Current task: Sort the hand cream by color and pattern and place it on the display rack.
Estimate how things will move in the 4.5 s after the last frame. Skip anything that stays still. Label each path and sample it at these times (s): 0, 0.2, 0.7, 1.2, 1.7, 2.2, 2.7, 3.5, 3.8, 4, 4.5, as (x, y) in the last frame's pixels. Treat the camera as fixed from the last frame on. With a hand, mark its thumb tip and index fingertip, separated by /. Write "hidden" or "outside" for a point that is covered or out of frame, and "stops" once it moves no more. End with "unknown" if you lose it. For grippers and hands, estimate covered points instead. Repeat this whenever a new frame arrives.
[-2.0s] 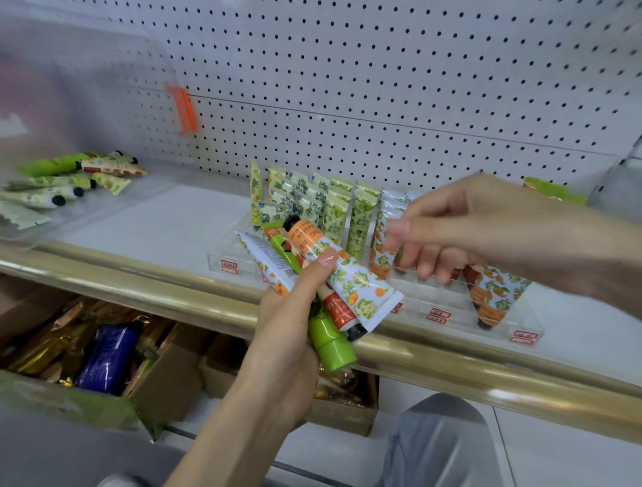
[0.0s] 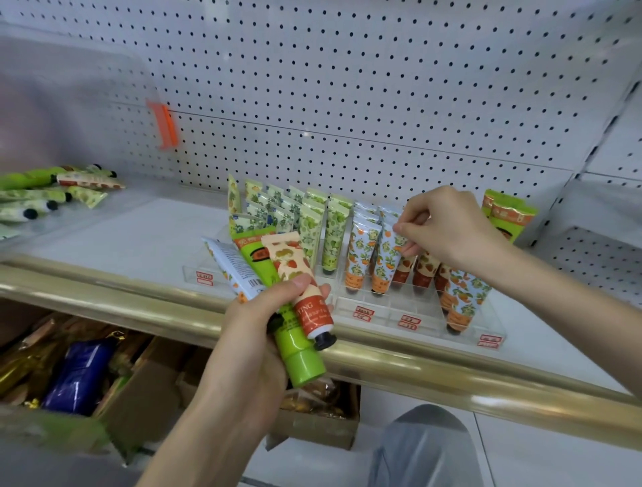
strawberry-print hand cream tube: (300, 288) (301, 291) (314, 299) (386, 289) (440, 237) (419, 254) (414, 264) stops
large lime-green hand cream tube: (281, 309) (284, 312) (293, 318) (319, 287) (345, 255) (349, 261) (344, 254) (393, 272) (484, 274) (549, 264) (599, 249)
blue orange-print hand cream tube: (237, 272) (239, 273) (255, 277) (281, 250) (307, 222) (302, 230) (292, 230) (338, 244) (410, 246) (447, 235) (433, 245)
left hand: (311, 282)/(314, 268) (312, 285)/(313, 272) (327, 297)/(322, 274) unknown
right hand: (396, 224)/(399, 235) (397, 228)/(400, 238) (398, 232)/(398, 237) (388, 245)/(393, 244) (457, 191)/(470, 199) (433, 218)/(443, 229) (425, 230)/(427, 239) (462, 164)/(454, 178) (509, 213)/(489, 218) (581, 191)/(557, 197) (585, 191)/(589, 194)

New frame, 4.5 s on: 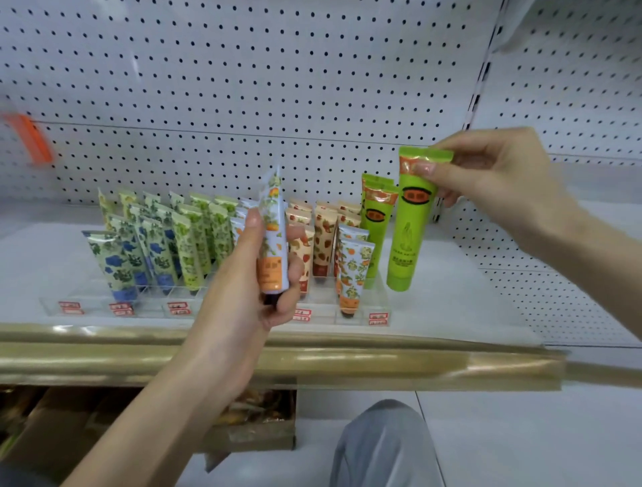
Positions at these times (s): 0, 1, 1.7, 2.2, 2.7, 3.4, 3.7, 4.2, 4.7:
large lime-green hand cream tube: (411, 219) (381, 235) (379, 241) (366, 241) stops
blue orange-print hand cream tube: (273, 236) (286, 251) (290, 252) (307, 260) (246, 262) (230, 270) stops
left hand: (259, 211)/(310, 230) (298, 264)/(301, 262) (301, 270)/(282, 244) (315, 284)/(314, 284) (238, 316)/(236, 278) (228, 340)/(227, 299) (228, 340)/(227, 301) (230, 342)/(225, 301) (228, 340)/(226, 296)
right hand: (412, 165)/(416, 168) (385, 187)/(388, 191) (379, 201)/(384, 208) (360, 174)/(358, 174) (249, 228)/(261, 230) (228, 242)/(240, 248) (227, 241)/(239, 248) (227, 242)/(240, 246) (222, 244)/(237, 245)

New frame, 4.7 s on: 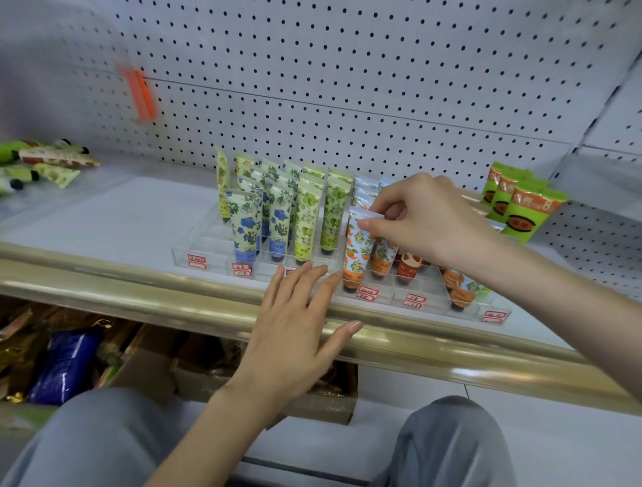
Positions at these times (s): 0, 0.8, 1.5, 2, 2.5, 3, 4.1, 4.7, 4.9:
blue orange-print hand cream tube: (358, 249) (323, 234) hidden hidden hidden hidden hidden hidden hidden
pineapple-print hand cream tube: (56, 175) (56, 175) (51, 168) outside outside outside outside outside outside
green grape-print hand cream tube: hidden outside outside outside outside (7, 177) outside outside outside
left hand: (360, 316)/(343, 271) (11, 191)/(7, 171) outside outside outside outside outside outside outside
right hand: (357, 219)/(368, 222) (54, 113)/(72, 108) (50, 168)/(68, 170) outside outside outside outside outside outside

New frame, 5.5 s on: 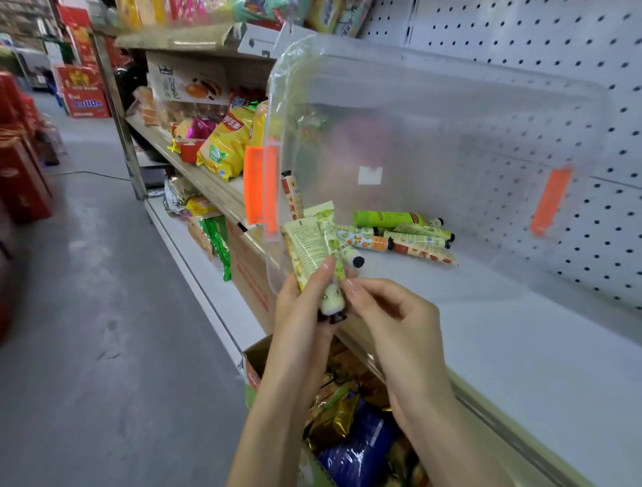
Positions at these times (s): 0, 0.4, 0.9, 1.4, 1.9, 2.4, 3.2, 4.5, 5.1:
pineapple-print hand cream tube: (295, 261) (295, 264) (299, 262) (304, 264) (307, 264) (310, 263) hidden hidden hidden
green grape-print hand cream tube: (327, 231) (326, 234) (326, 231) (320, 222) (326, 215) (332, 220) (610, 312) hidden hidden
pineapple-print hand cream tube: (316, 267) (317, 273) (320, 267) (325, 278) (319, 268) (328, 271) (581, 415) hidden hidden
green grape-print hand cream tube: (350, 255) (348, 253) (378, 241) (355, 267) (354, 267) (364, 272) outside hidden hidden
strawberry-print hand cream tube: (423, 252) (423, 252) (423, 252) (423, 252) (416, 249) (416, 242) outside hidden hidden
left hand: (334, 254)/(337, 252) (338, 269)/(328, 254) (339, 263)/(334, 253) (365, 270)/(356, 256) (367, 273)/(341, 250) (380, 275)/(344, 250) outside/(608, 385) unknown
right hand: (342, 283)/(337, 276) (357, 245)/(360, 242) (393, 262)/(380, 263) (368, 294)/(361, 284) (424, 252)/(423, 241) (439, 236)/(434, 235) outside unknown

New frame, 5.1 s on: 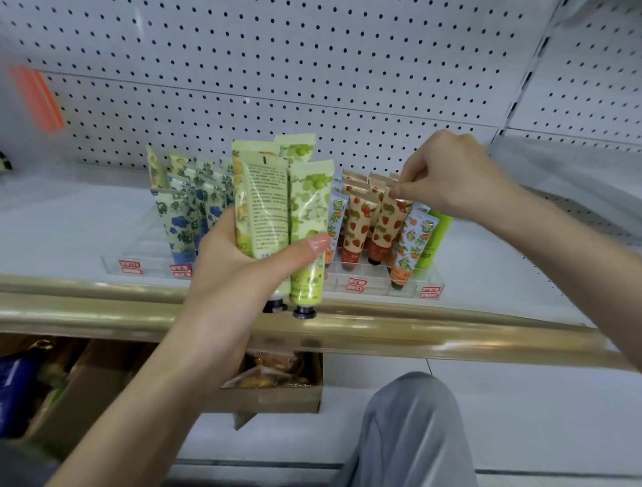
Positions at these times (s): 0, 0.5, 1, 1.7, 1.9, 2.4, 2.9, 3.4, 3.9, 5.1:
pineapple-print hand cream tube: (242, 196) (241, 184) (245, 193) (263, 196) (257, 199) (146, 216) (40, 232) (54, 237) (77, 240) (85, 262)
green grape-print hand cream tube: (296, 151) (294, 137) (298, 148) (318, 152) (316, 156) (131, 189) (129, 213) (144, 214) (161, 219) (208, 227)
pineapple-print hand cream tube: (267, 223) (266, 211) (271, 217) (289, 222) (285, 227) (73, 229) (73, 257) (86, 256) (108, 261) (114, 273)
green grape-print hand cream tube: (309, 235) (309, 223) (310, 228) (327, 236) (322, 244) (193, 146) (241, 195) (253, 212) (255, 217) (253, 224)
strawberry-print hand cream tube: (387, 225) (384, 228) (381, 230) (376, 238) stops
left hand: (341, 252)/(293, 198) (333, 236)/(296, 190) (334, 237)/(293, 193) (347, 255)/(315, 200) (345, 259)/(313, 202) (123, 236)/(137, 208) (125, 261)/(118, 239) (121, 262)/(141, 234) (152, 265)/(147, 239) (149, 284)/(163, 254)
right hand: (386, 190)/(397, 190) (386, 198)/(393, 193) (399, 196)/(393, 192) (325, 161)/(340, 193) (327, 193)/(333, 204) (222, 84)/(231, 92) (255, 147)/(258, 156) (265, 168)/(269, 175) (270, 183)/(271, 188) (198, 180)/(216, 189)

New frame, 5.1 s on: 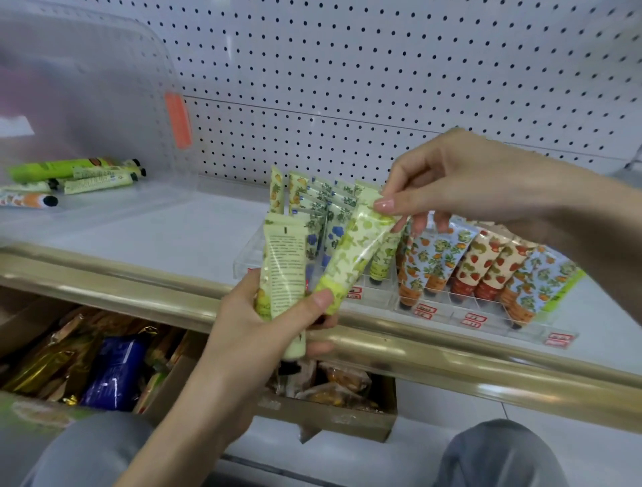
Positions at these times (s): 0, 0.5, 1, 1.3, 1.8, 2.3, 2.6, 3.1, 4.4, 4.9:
pineapple-print hand cream tube: (266, 276) (269, 272) (275, 276) (276, 276) (267, 257) (210, 198) (176, 193) (180, 212) (218, 204) (239, 197)
green grape-print hand cream tube: (354, 251) (368, 239) (359, 252) stops
pineapple-print hand cream tube: (287, 289) (293, 296) (299, 292) (300, 292) (294, 271) (232, 208) (234, 157) (234, 186) (240, 202) hidden
left hand: (333, 307)/(316, 273) (309, 302)/(304, 281) (324, 316)/(310, 277) (335, 317)/(312, 283) (326, 308)/(302, 267) (229, 216)/(248, 214) (169, 189)/(197, 189) (183, 220)/(191, 219) (212, 219)/(223, 209) (236, 214)/(243, 199)
right hand: (368, 210)/(382, 219) (371, 199)/(386, 204) (356, 220)/(369, 226) (361, 215)/(370, 222) (288, 220)/(299, 220) (255, 168)/(275, 174) (249, 117)/(266, 124) (251, 159)/(260, 158) (230, 122)/(246, 139) (233, 166)/(254, 168)

